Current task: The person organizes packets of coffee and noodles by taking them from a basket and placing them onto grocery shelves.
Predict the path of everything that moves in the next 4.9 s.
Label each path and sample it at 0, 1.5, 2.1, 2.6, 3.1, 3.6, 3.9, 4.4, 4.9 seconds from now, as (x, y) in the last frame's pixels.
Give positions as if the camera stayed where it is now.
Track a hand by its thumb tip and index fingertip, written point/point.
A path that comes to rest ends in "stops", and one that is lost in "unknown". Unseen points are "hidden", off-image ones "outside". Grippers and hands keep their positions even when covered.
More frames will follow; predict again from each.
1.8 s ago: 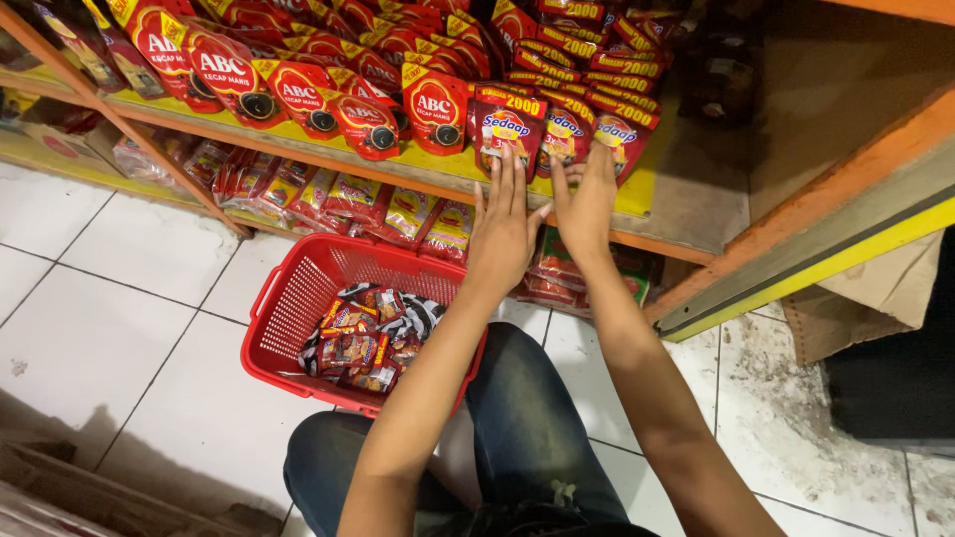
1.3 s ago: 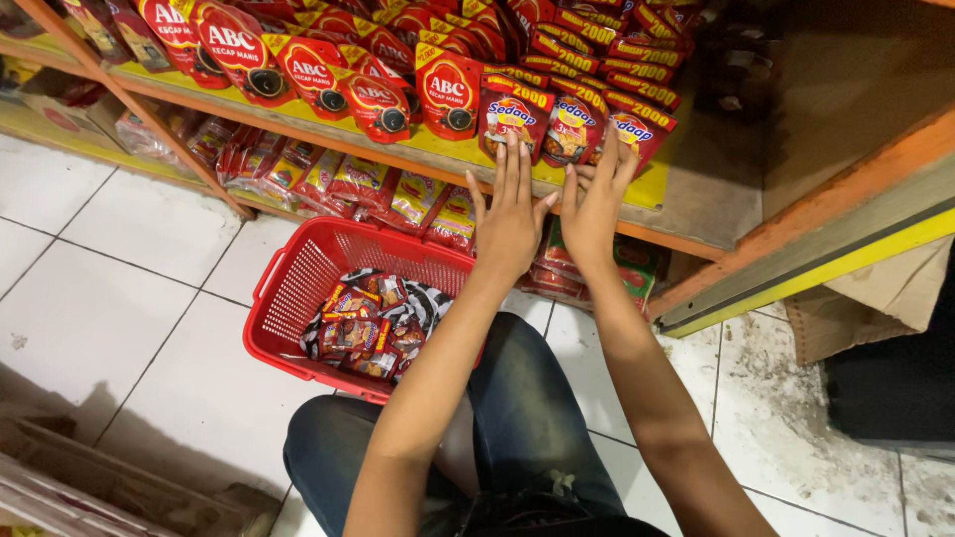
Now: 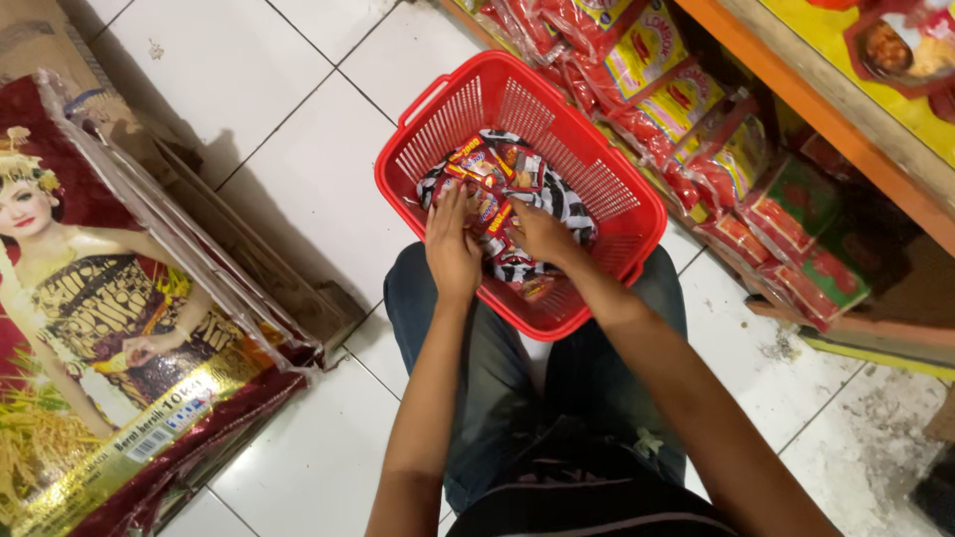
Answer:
red Sedaap pouch: hidden hidden (516, 164) (613, 262) (675, 279) (711, 284) (706, 305) (747, 318) outside
red Sedaap pouch: hidden hidden (452, 191) (526, 213) (661, 328) (662, 292) (696, 262) (707, 269) (742, 285)
left hand: (461, 230)/(461, 183) (483, 226)/(485, 219) (468, 217)/(464, 217) (509, 207)/(506, 206) (627, 273)/(639, 275) (658, 261)/(663, 253) (685, 276)/(677, 276) (706, 278)/(680, 284) (732, 261)/(700, 277)
right hand: (505, 229)/(509, 192) (492, 181)/(504, 147) (527, 170)/(536, 161) (652, 228)/(647, 211) (740, 258)/(733, 251) (734, 303)/(747, 266) (709, 310)/(723, 277) (766, 292)/(766, 280) outside

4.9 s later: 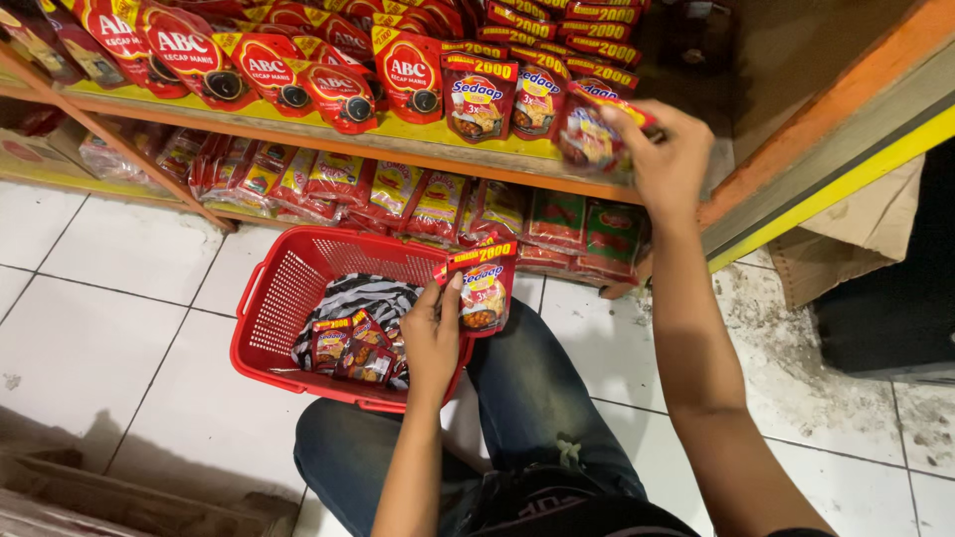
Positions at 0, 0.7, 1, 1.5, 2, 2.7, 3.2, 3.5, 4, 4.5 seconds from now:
red Sedaap pouch: (600, 131) (593, 99) (593, 97) (597, 109) stops
red Sedaap pouch: (482, 291) (475, 299) (475, 302) (478, 291) (528, 171) (527, 99) (519, 80) (521, 92) (511, 97) (511, 97)
red Sedaap pouch: hidden hidden hidden hidden (446, 289) (457, 310) (458, 315) (459, 321) (453, 325) (474, 281)
left hand: (457, 281)/(458, 302) (449, 295)/(454, 290) (450, 299)/(456, 303) (453, 289)/(461, 290) (411, 293)/(427, 282) (429, 308)/(447, 310) (429, 315)/(448, 315) (431, 321)/(444, 312) (424, 329)/(438, 318) (445, 283)/(460, 278)
right hand: (609, 112)/(621, 109) (564, 123)/(639, 59) (559, 130)/(623, 57) (510, 258)/(509, 227) (571, 158)/(572, 154) (505, 144)/(492, 96) (494, 128)/(473, 81) (496, 144)/(463, 104) (472, 126)/(430, 85) (497, 282)/(488, 271)

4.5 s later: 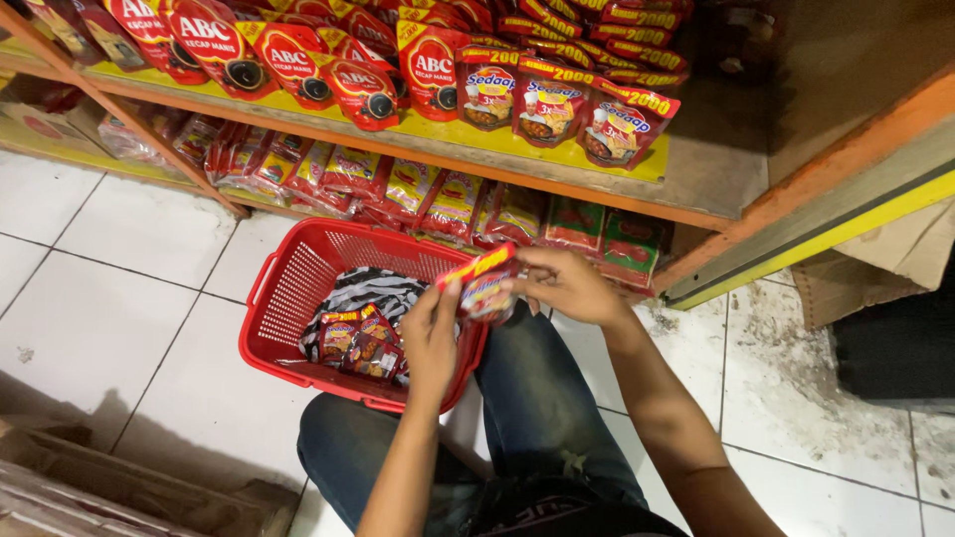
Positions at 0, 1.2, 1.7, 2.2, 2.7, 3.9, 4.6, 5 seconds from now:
red Sedaap pouch: (483, 285) (590, 118) (575, 123) stops
red Sedaap pouch: hidden hidden hidden (337, 326) (364, 328) (355, 318) (377, 316) (402, 325)
red Sedaap pouch: hidden hidden hidden (305, 334) (305, 334) (296, 345) (347, 321) (362, 328)
left hand: (454, 286)/(469, 281) (584, 164)/(604, 101) (543, 222)/(543, 173) (341, 382)/(333, 345) (328, 378)/(306, 355) (288, 363)/(275, 360) (369, 358)/(343, 323) (385, 374)/(364, 334)
right hand: (507, 288)/(499, 275) (624, 154)/(651, 133) (547, 237)/(567, 213) (402, 339)/(386, 318) (365, 367)/(376, 355) (361, 331)/(372, 330) (403, 341)/(391, 307) (431, 340)/(417, 316)

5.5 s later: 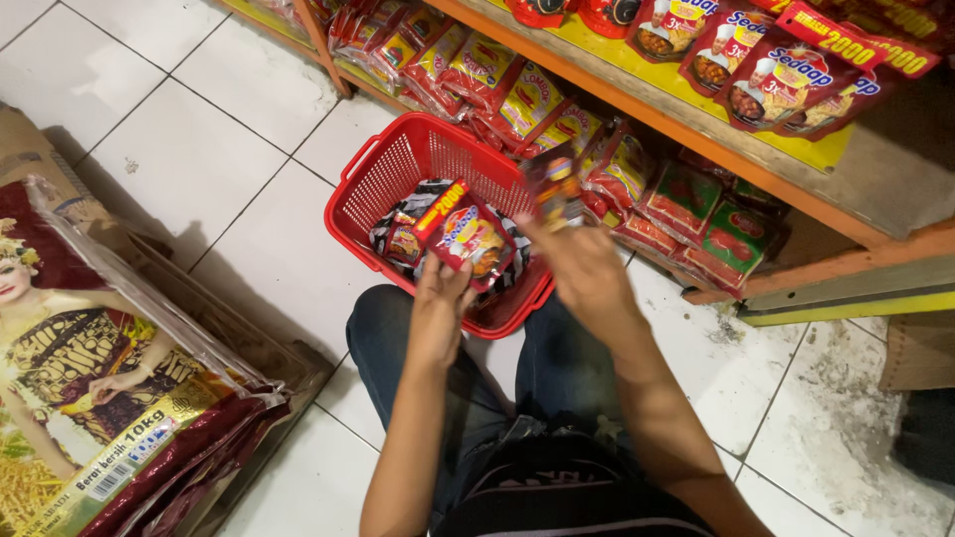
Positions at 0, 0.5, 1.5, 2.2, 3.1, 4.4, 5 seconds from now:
red Sedaap pouch: (554, 186) (518, 238) (866, 189) (900, 104) outside stops
red Sedaap pouch: (466, 236) (477, 230) (624, 221) (617, 231) (883, 154) (885, 131) (719, 184)
left hand: (470, 264)/(458, 230) (467, 253)/(482, 236) (617, 210)/(630, 217) (610, 215)/(620, 225) (659, 212)/(678, 202) (595, 240)/(609, 236) (719, 193)/(721, 175)
right hand: (543, 255)/(524, 218) (540, 257)/(530, 233) (870, 210)/(850, 222) (816, 147)/(916, 124) (900, 172)/(897, 168) (904, 139)/(907, 151) (845, 142)/(889, 108)

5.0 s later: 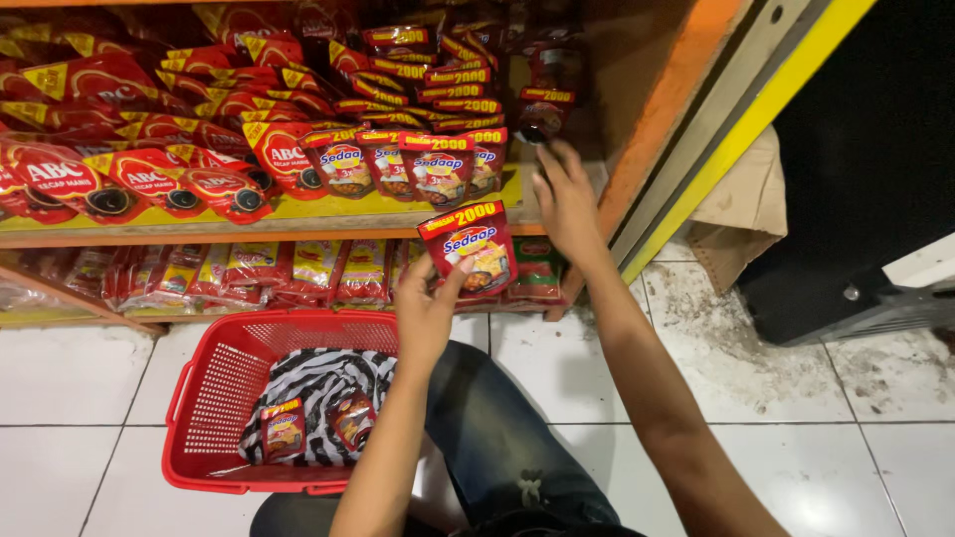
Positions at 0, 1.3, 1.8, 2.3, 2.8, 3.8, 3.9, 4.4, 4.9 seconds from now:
red Sedaap pouch: (543, 113) (513, 235) (465, 272) (467, 268) (558, 176) (533, 129) (534, 130) (527, 112) (527, 112)
red Sedaap pouch: (472, 251) (442, 275) (430, 283) (421, 267) (465, 278) (465, 285) (465, 285) (509, 244) (535, 137)
left hand: (468, 264)/(464, 247) (428, 283)/(440, 286) (451, 291)/(451, 277) (451, 284)/(449, 286) (460, 291)/(461, 280) (456, 299)/(459, 292) (455, 299)/(459, 290) (471, 274)/(469, 251) (446, 291)/(455, 274)
right hand: (532, 174)/(538, 141) (538, 244)/(533, 243) (501, 310)/(505, 244) (515, 306)/(511, 254) (587, 185)/(584, 184) (516, 161)/(549, 138) (516, 161)/(554, 135) (526, 240)/(521, 235) (518, 164)/(558, 146)

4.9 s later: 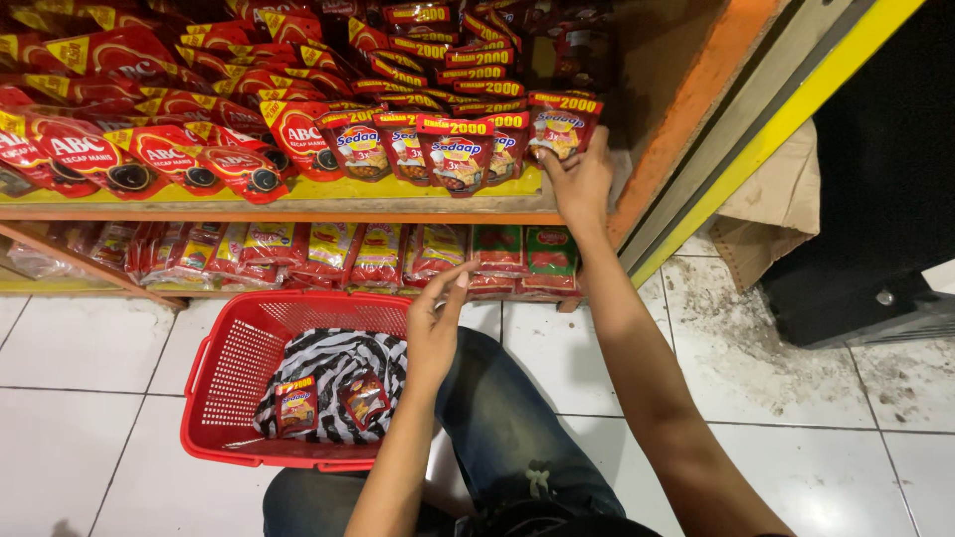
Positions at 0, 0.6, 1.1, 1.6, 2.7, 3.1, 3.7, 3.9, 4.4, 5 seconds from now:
red Sedaap pouch: (364, 401) (364, 401) (352, 403) (345, 405) (316, 424) (313, 427) (325, 426) (324, 406) (315, 399) (303, 412)
left hand: (465, 280)/(474, 264) (465, 287)/(475, 273) (383, 355)/(387, 340) (313, 449)/(290, 430) (329, 427)/(318, 406) (310, 429)/(318, 419) (340, 411)/(335, 392) (345, 416)/(326, 389) (334, 425)/(330, 410) (324, 439)/(317, 417)
right hand: (542, 153)/(584, 136) (545, 143)/(581, 126) (447, 274)/(449, 247) (371, 394)/(353, 375) (379, 397)/(363, 393) (373, 378)/(366, 369) (368, 400)/(362, 395) (366, 373)/(363, 370) (359, 404)/(347, 364) (361, 426)/(326, 396)

